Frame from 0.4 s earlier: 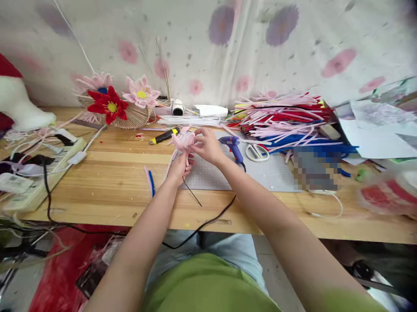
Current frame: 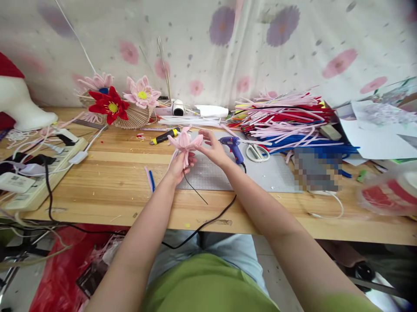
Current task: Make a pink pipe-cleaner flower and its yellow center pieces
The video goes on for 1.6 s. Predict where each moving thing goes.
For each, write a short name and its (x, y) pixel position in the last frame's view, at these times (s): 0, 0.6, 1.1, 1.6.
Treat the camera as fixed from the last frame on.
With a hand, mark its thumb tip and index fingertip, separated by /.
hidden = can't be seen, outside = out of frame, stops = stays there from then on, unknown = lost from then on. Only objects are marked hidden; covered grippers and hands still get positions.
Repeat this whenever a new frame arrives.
left hand: (186, 148)/(194, 155) (190, 153)/(196, 154) (184, 149)/(187, 152) (180, 148)/(185, 149)
right hand: (194, 146)/(197, 134) (194, 147)/(193, 137) (214, 132)/(218, 123) (209, 148)/(209, 147)

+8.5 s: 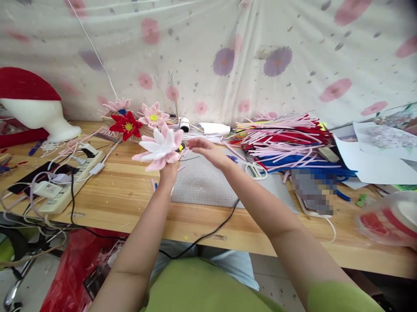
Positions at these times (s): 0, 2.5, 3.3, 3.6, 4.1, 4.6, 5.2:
pink and white pipe-cleaner flower: (161, 148) (188, 162) (190, 163) (190, 163) (189, 160) stops
right hand: (191, 149)/(187, 143) (199, 147)/(200, 153) (196, 151)/(195, 152) (196, 157)/(195, 156) (195, 155)/(196, 155) (193, 156)/(195, 146) (193, 150)/(197, 137)

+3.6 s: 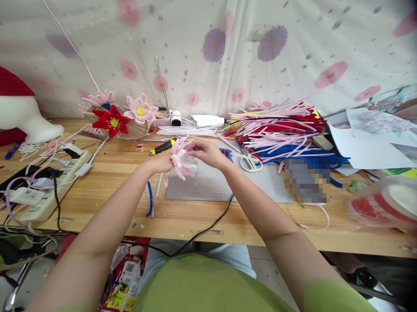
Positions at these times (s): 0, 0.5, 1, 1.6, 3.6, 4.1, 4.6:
right hand: (188, 152)/(187, 152) (186, 150)/(188, 150) (184, 152)/(186, 140) (184, 145)/(187, 131) (188, 135)/(192, 139) (190, 140)/(194, 146) (182, 151)/(185, 152)

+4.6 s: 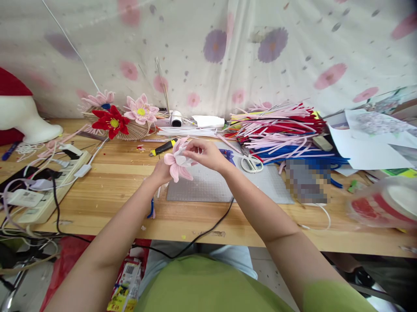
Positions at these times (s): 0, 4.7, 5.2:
pink and white pipe-cleaner flower: (179, 160) hidden (168, 152)
right hand: (184, 152)/(187, 154) (181, 159)/(182, 170) (184, 161)/(186, 164)

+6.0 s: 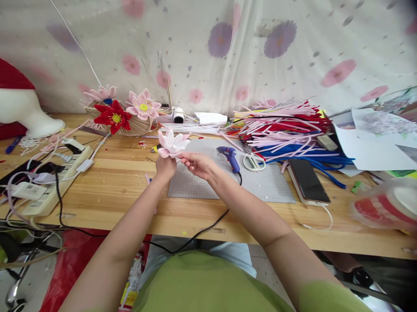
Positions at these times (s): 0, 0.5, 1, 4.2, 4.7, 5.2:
pink and white pipe-cleaner flower: (172, 145) (173, 144) (170, 146) (166, 134) (167, 126) (173, 136)
right hand: (180, 155)/(179, 157) (179, 153)/(172, 163) (174, 158)/(174, 159) (194, 144)/(192, 150) (182, 147)/(188, 146) (187, 149)/(192, 149)

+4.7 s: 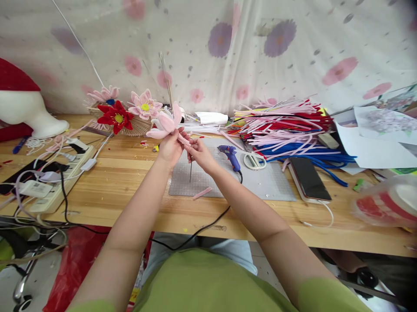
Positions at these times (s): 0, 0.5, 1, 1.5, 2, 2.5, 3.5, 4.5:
pink and white pipe-cleaner flower: (168, 125) (175, 135) (172, 134) (175, 135) (180, 142) (176, 142) (171, 141) (172, 141)
left hand: (178, 129)/(183, 129) (185, 141)/(189, 140) (183, 139)/(184, 139) (185, 141)/(187, 140) (189, 152)/(190, 149) (186, 149)/(186, 147) (180, 145)/(178, 146) (181, 148)/(180, 146)
right hand: (183, 145)/(189, 144) (188, 147)/(194, 147) (190, 155)/(189, 159) (193, 154)/(192, 157) (195, 161)/(194, 164) (195, 158)/(193, 162) (197, 161)/(197, 167) (196, 164)/(196, 170)

